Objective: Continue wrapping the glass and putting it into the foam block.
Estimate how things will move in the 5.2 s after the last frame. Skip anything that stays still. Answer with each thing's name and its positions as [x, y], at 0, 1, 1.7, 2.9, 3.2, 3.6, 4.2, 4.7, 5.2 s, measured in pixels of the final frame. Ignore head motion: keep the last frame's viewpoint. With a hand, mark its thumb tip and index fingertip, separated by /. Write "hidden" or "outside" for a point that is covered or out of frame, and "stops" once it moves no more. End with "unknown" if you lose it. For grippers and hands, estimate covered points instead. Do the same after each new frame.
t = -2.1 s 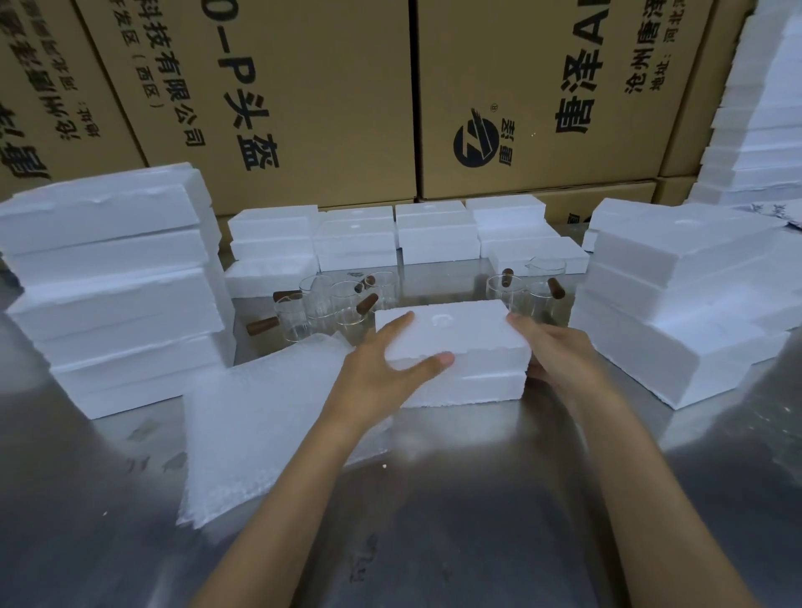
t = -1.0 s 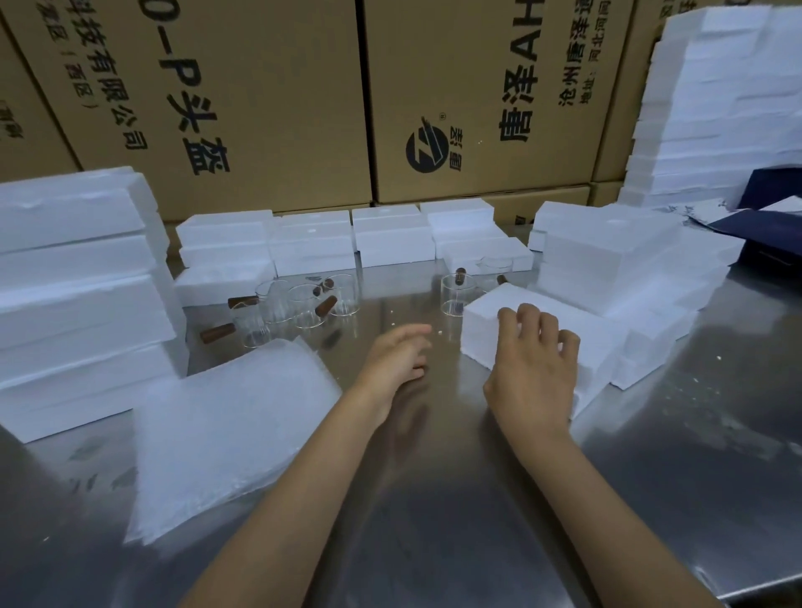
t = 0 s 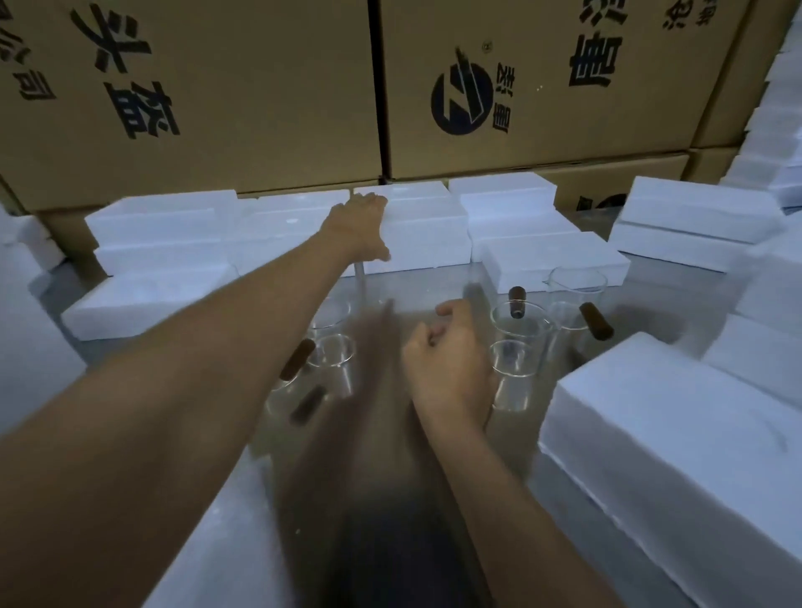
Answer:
bubble wrap pouch: [219, 552] [219, 552] [215, 537] [248, 506] [251, 500] [236, 445] [256, 425] [278, 401] [279, 430]
glass cup with wooden handle: [180, 464] [180, 464] [201, 435] hidden hidden hidden hidden hidden hidden
left hand: [387, 256]/[379, 206] [283, 464]/[294, 458] [235, 505]/[169, 552] [121, 453]/[127, 489] [151, 468]/[165, 494] [192, 503]/[195, 548] [144, 485]/[160, 505] [60, 425]/outside [113, 508]/[212, 435]
right hand: [434, 329]/[442, 304] [491, 359]/[470, 348] [295, 332]/[313, 362] [363, 460]/[335, 503] [392, 442]/[346, 469] [373, 478]/[334, 532] [315, 535]/[288, 519] [379, 470]/[336, 498] [339, 495]/[306, 501]

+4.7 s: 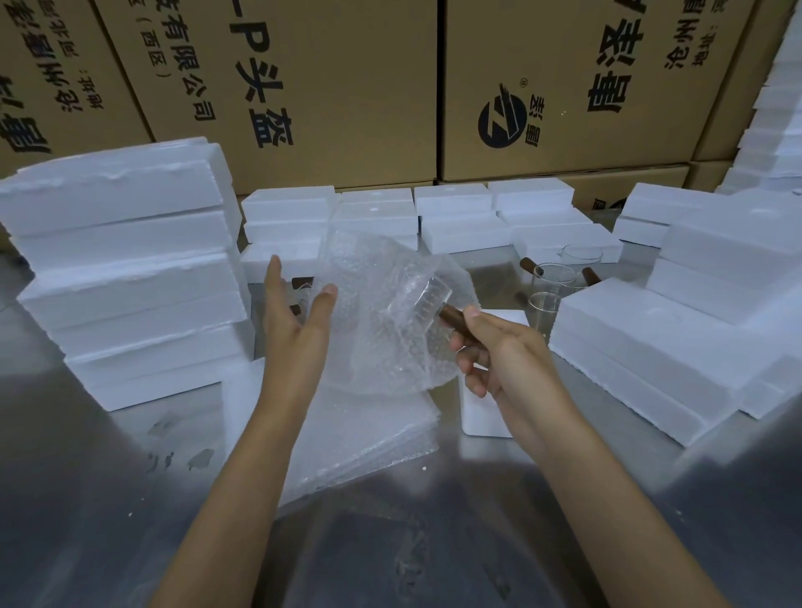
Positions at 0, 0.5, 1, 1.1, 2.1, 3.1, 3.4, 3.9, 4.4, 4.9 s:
bubble wrap pouch: [382, 316] [384, 331] [411, 339] [409, 335] [428, 336] [402, 286] [448, 302] [449, 302] [411, 335] [393, 368]
glass cup with wooden handle: [420, 305] [411, 318] [407, 333] [405, 333] [409, 344] [369, 315] [405, 335] [424, 345] [411, 351] [392, 371]
left hand: [331, 282]/[282, 249] [378, 298]/[384, 299] [387, 290]/[395, 285] [364, 277]/[378, 272] [399, 304]/[387, 297] [344, 277]/[357, 265] [388, 292]/[407, 288] [427, 332]/[419, 312] [404, 344]/[401, 332] [383, 353]/[393, 364]
right hand: [467, 311]/[444, 326] [453, 313]/[437, 317] [452, 386]/[425, 386] [444, 381]/[420, 376] [443, 390]/[439, 405] [482, 275]/[483, 280] [444, 320]/[436, 319] [450, 318]/[492, 356] [409, 347]/[431, 328] [395, 379]/[388, 379]

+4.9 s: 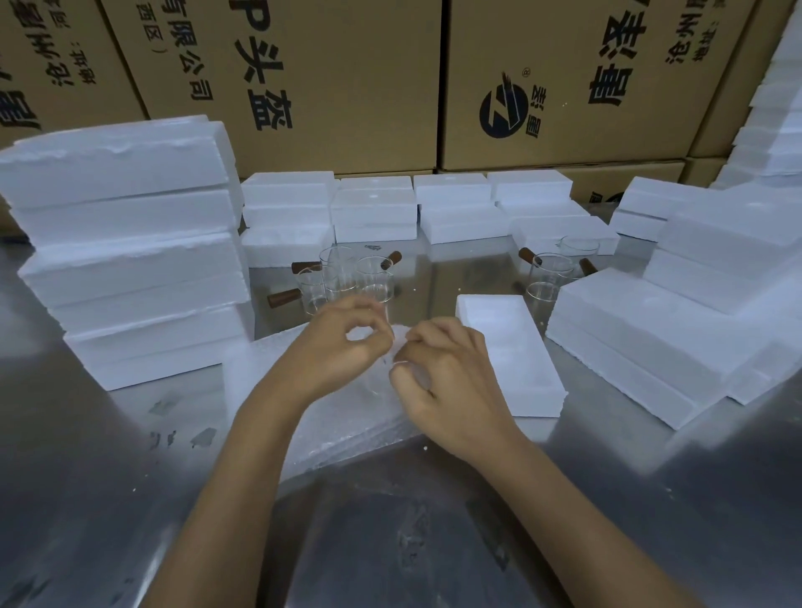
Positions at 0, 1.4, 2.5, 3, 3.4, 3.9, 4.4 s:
white foam block with cavity: [511, 353] [481, 372] [466, 353] stops
white foam lid: [465, 223] [465, 223] [465, 223] [474, 222] [472, 227] [455, 241] [469, 307]
bubble wrap pouch: [395, 351] [439, 295] [458, 334] [444, 323] [444, 323] [444, 323] hidden
glass cup with wooden handle: [395, 353] [434, 298] [465, 335] [451, 325] [451, 325] [451, 325] hidden
left hand: [386, 336]/[396, 346] [452, 316]/[425, 263] [471, 290]/[447, 263] [449, 233]/[443, 213] [455, 238]/[447, 223] [426, 261]/[420, 223] [434, 335]/[432, 294]
right hand: [399, 360]/[391, 361] [478, 378]/[468, 312] [500, 278]/[494, 312] [514, 275]/[488, 290] [517, 275]/[487, 293] [536, 269]/[501, 279] [545, 278]/[506, 283]

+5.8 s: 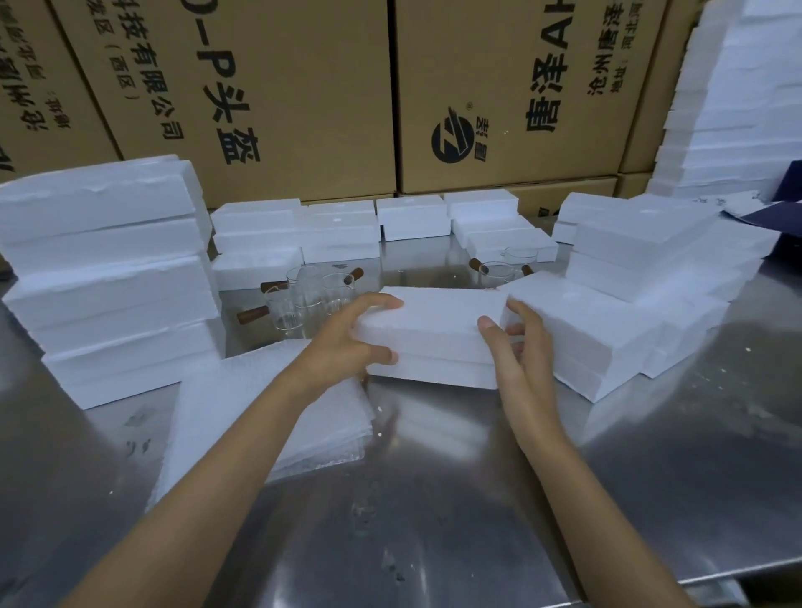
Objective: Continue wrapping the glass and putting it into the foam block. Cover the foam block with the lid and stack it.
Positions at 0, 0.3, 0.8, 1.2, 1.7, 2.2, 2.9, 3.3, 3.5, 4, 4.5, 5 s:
white foam block with cavity: [439, 365] [472, 387] [531, 375] [608, 420] stops
white foam lid: [441, 320] [488, 341] [548, 336] [620, 375] [637, 373] stops
white foam block with cavity: [510, 246] [510, 246] [510, 246] [510, 246] [510, 246] [504, 238] [494, 207] [456, 199] [433, 262] [427, 354] stops
bubble wrap pouch: [257, 420] [257, 420] [257, 420] [257, 420] [257, 420] [257, 420] [257, 420] [257, 420] [257, 420] [257, 420] [257, 420] [283, 422]
glass cup with wooden handle: [494, 275] [494, 275] [494, 275] [494, 275] [494, 275] [494, 275] [494, 275] [494, 275] [494, 275] [494, 282] [475, 291] [449, 299]
left hand: [396, 356]/[402, 304] [437, 370]/[458, 321] [491, 361]/[492, 288] [502, 381]/[528, 320] [453, 348]/[468, 319] [465, 240]/[465, 251] [462, 208]/[459, 215] [401, 179]/[398, 198] [380, 250]/[362, 243] [361, 321]/[365, 320] [338, 332]/[347, 327] [332, 361]/[304, 373]
right hand: [488, 322]/[504, 296] [538, 365]/[569, 341] [567, 372]/[597, 333] [505, 383]/[497, 355] [460, 348]/[448, 317] [527, 213]/[534, 219] [540, 176]/[538, 198] [519, 155]/[521, 183] [479, 220]/[487, 243] [489, 290]/[496, 292] [466, 277]/[467, 295] [463, 286]/[453, 290]

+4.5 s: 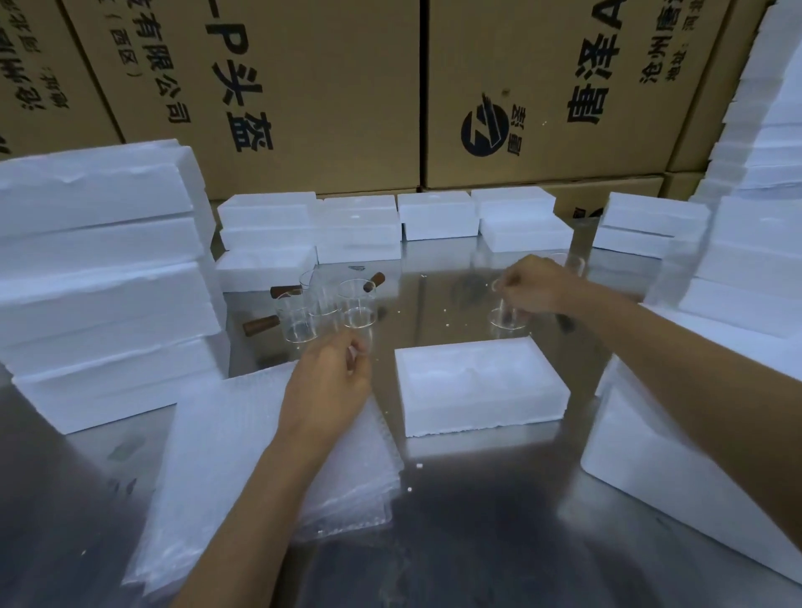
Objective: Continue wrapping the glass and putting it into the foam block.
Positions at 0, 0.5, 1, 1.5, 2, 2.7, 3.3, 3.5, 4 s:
bubble wrap pouch: [263, 461] [288, 453] [315, 416] [322, 391] [317, 379] [368, 318] [388, 333] [399, 346] [417, 360]
glass cup with wooden handle: [509, 303] [478, 311] [439, 275] [386, 345] [372, 321] [472, 275] [425, 329] [419, 330] [411, 347]
left hand: [357, 354]/[368, 348] [350, 387]/[317, 401] [324, 369]/[328, 387] [324, 323]/[338, 341] [284, 290]/[291, 265] [327, 306]/[349, 312] [356, 304]/[361, 295] [372, 317]/[379, 302] [368, 304]/[361, 269]
right hand: [504, 290]/[503, 311] [499, 300]/[486, 303] [460, 281]/[463, 295] [407, 349]/[440, 359] [390, 336]/[412, 350] [459, 301]/[434, 310] [436, 361]/[413, 372] [415, 354]/[395, 376] [430, 379]/[410, 372]

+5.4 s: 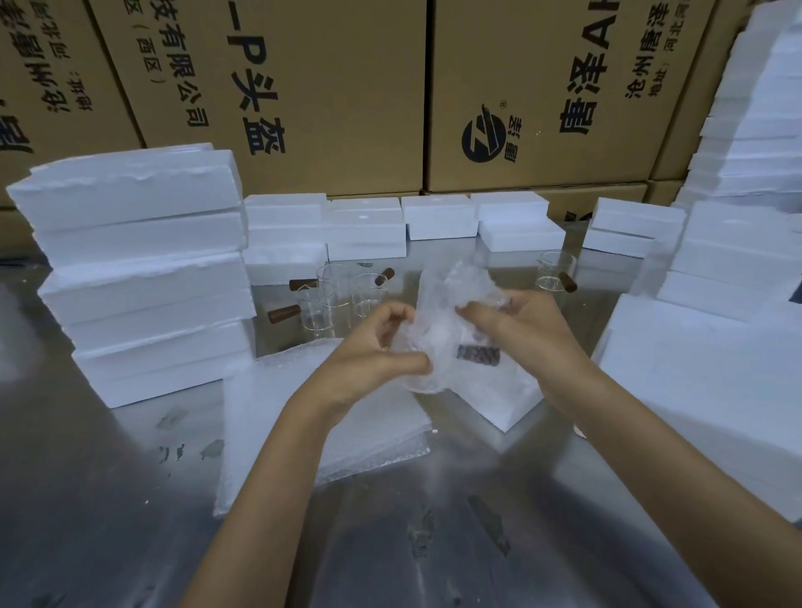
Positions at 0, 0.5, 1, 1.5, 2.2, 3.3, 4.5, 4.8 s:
white foam block with cavity: [501, 386] [501, 386] [501, 386] [501, 386] [481, 360] [452, 340] [476, 355] [476, 353]
bubble wrap pouch: [449, 326] [436, 349] [450, 389] [459, 378] [461, 317] [443, 313] hidden hidden
glass cup with wooden handle: [441, 347] [440, 374] [450, 391] [461, 379] [461, 318] [446, 315] hidden hidden
white foam lid: [366, 224] [366, 224] [366, 224] [366, 224] [366, 224] [378, 225] [451, 305] [451, 310]
left hand: [429, 367]/[423, 327] [441, 378]/[434, 323] [441, 373]/[442, 376] [474, 402]/[437, 406] [458, 334]/[446, 304] [371, 237]/[360, 213] [477, 330]/[481, 275] [472, 343]/[476, 288]
right hand: [457, 304]/[466, 324] [455, 357]/[449, 345] [457, 409]/[447, 382] [518, 362]/[496, 357] [514, 386]/[502, 369] [504, 323]/[488, 324] [547, 300]/[548, 283] [507, 309]/[511, 288]

